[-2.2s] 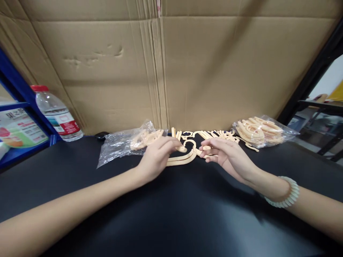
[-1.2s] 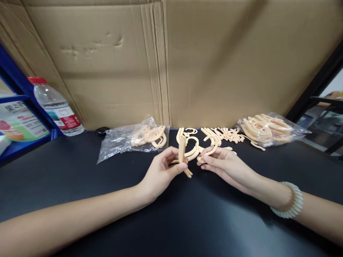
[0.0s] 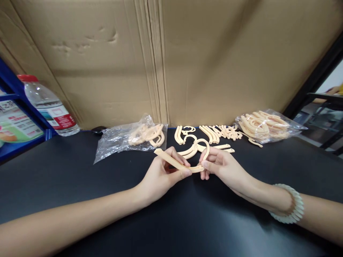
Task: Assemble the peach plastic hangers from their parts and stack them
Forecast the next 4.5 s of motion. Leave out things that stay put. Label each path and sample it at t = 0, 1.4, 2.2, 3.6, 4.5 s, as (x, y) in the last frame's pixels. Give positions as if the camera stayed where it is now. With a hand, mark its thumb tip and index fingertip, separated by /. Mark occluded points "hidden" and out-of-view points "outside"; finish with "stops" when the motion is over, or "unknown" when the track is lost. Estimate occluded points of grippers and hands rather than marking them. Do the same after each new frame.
peach plastic hanger arm: (174, 162) (169, 152) (169, 151) (163, 151) (185, 168)
peach plastic hanger hook: (205, 145) (192, 138) (194, 144) (190, 139) (198, 147)
peach plastic hanger arm: (206, 132) (203, 129) (208, 144) (213, 155) (222, 166)
left hand: (194, 172)/(182, 167) (190, 163)/(179, 154) (192, 165)/(179, 153) (189, 159)/(173, 157) (199, 203)/(206, 205)
right hand: (196, 162)/(202, 163) (218, 127)/(213, 130) (197, 161)/(197, 156) (221, 156)/(220, 150) (225, 171)/(225, 167)

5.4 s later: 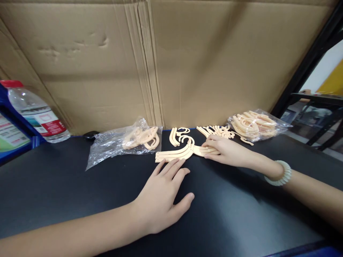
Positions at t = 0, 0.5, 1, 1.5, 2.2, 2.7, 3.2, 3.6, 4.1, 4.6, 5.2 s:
peach plastic hanger hook: (183, 131) (183, 131) (183, 131) (183, 131) (183, 131) (183, 131) (183, 131) (183, 131) (183, 131) (183, 131) (183, 117)
left hand: (192, 194)/(192, 175) (191, 193)/(189, 173) (189, 195)/(190, 175) (190, 195)/(193, 179) (189, 196)/(194, 180) (189, 197)/(193, 181) (189, 196)/(194, 180) (189, 196)/(193, 180) (189, 197)/(193, 180) (164, 142)/(173, 141) (158, 145)/(172, 146)
right hand: (205, 154)/(202, 150) (204, 154)/(202, 150) (203, 161)/(201, 163) (200, 169)/(198, 172) (200, 169)/(198, 172) (200, 169)/(198, 173) (201, 170)/(198, 173) (200, 169)/(199, 172) (200, 174)/(204, 179) (194, 131)/(190, 134) (185, 117)/(185, 120)

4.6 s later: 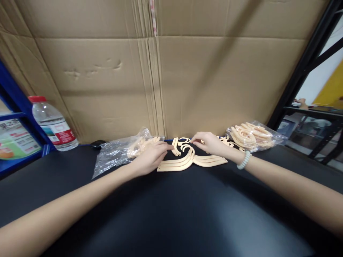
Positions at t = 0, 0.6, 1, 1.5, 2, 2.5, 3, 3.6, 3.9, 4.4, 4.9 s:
peach plastic hanger arm: (174, 146) (169, 148) (166, 142) (176, 153) (169, 164) (166, 179) (169, 182) (169, 185) (171, 186) (171, 168) (169, 167)
peach plastic hanger hook: (184, 141) (185, 129) (202, 148) (195, 151) (201, 153) (197, 159) (198, 162) (198, 165) (199, 165) (200, 164) (196, 160)
left hand: (167, 151)/(176, 150) (161, 154)/(174, 155) (166, 150)/(169, 154) (184, 175)/(183, 176) (187, 178)/(180, 175) (191, 184)/(182, 187) (191, 187)/(183, 192) (191, 187)/(184, 193) (194, 189)/(184, 195) (191, 182)/(183, 177) (189, 177)/(178, 173)
right hand: (195, 142)/(192, 144) (187, 128)/(187, 131) (206, 145)/(204, 145) (196, 163)/(202, 155) (193, 170)/(195, 168) (192, 172)/(192, 176) (191, 175)/(196, 179) (192, 175)/(195, 181) (189, 179)/(196, 181) (189, 179)/(198, 180) (208, 150)/(205, 150)

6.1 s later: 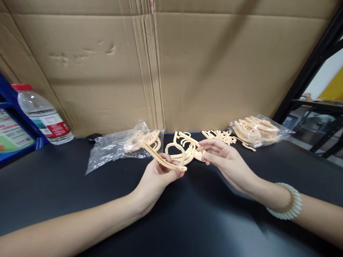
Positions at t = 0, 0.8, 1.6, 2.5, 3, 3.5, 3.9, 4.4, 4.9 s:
peach plastic hanger arm: (163, 161) (166, 164) (167, 165) (162, 162) (178, 167) (182, 169) (178, 171) (176, 170) (174, 169)
peach plastic hanger hook: (176, 146) (175, 158) (185, 162) (188, 155) (200, 122) (191, 146) (191, 151) (189, 148) (189, 147)
peach plastic hanger arm: (193, 143) (201, 149) (198, 154) (198, 183) (228, 149) (215, 170) (211, 165) (209, 162) (207, 161)
left hand: (186, 170)/(171, 163) (191, 177)/(178, 170) (192, 181)/(178, 174) (187, 171)/(173, 167) (199, 208)/(200, 211) (195, 212)/(198, 199) (195, 210)/(199, 190) stops
right hand: (202, 155)/(199, 146) (195, 170)/(194, 165) (192, 178)/(192, 175) (193, 184)/(194, 179) (208, 154)/(205, 152) (211, 170)/(212, 173) (208, 163)/(207, 167) (207, 163)/(205, 164) (210, 160)/(206, 165)

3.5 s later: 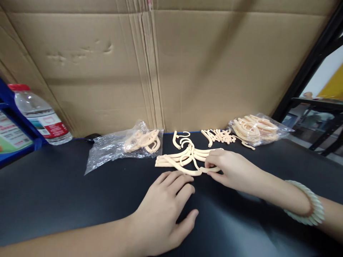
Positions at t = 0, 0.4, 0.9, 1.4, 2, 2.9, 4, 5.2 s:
peach plastic hanger arm: (181, 168) (178, 171) (175, 169) (174, 168) (174, 169) (174, 169) (174, 169) hidden
peach plastic hanger arm: (214, 169) (210, 165) (208, 162) (206, 161) (224, 158) stops
peach plastic hanger arm: (174, 140) (174, 140) (174, 140) (174, 140) (174, 140) (174, 140) (176, 138) (174, 154)
peach plastic hanger hook: (185, 133) (185, 133) (185, 133) (185, 133) (185, 133) (185, 133) (185, 130) (196, 153)
left hand: (194, 211)/(197, 199) (194, 209)/(199, 189) (194, 209)/(198, 190) (194, 210)/(197, 189) (194, 210)/(197, 188) (195, 210)/(199, 190) (174, 144)/(177, 146) (184, 171)/(178, 153)
right hand: (210, 169)/(211, 173) (208, 162)/(207, 166) (206, 162)/(204, 163) (209, 160)/(205, 165) (203, 175)/(202, 179) (201, 175)/(201, 180) (185, 131)/(185, 129) (193, 164)/(198, 148)

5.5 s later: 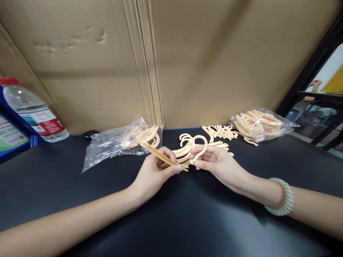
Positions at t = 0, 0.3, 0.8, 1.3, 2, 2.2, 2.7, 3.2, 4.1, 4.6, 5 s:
peach plastic hanger arm: (163, 157) (161, 164) (162, 171) (163, 174) (166, 161) (166, 161) (165, 157) (165, 156) (167, 156) (166, 157) (162, 153)
peach plastic hanger hook: (203, 142) (203, 144) (195, 151) (197, 152) (202, 154) (199, 152) (178, 145) (177, 145) (186, 154) (187, 148) (189, 140)
peach plastic hanger arm: (210, 133) (210, 133) (210, 133) (210, 133) (210, 133) (210, 133) (209, 132) (205, 128) (203, 142) (207, 147) (210, 147)
left hand: (184, 166)/(174, 163) (187, 169)/(174, 171) (188, 172)/(174, 175) (190, 175)/(175, 179) (189, 170)/(179, 165) (192, 175)/(181, 168) (189, 171)/(177, 162) (188, 170)/(177, 160) (192, 172)/(180, 162) (192, 172)/(177, 166) (187, 164)/(174, 160)
right hand: (193, 165)/(191, 152) (193, 161)/(193, 161) (192, 162)/(190, 166) (189, 164)/(190, 168) (189, 164)/(196, 168) (187, 169)/(191, 170) (214, 136)/(207, 138) (217, 122)/(216, 120) (194, 164)/(195, 161) (192, 172)/(195, 166) (202, 160)/(204, 148)

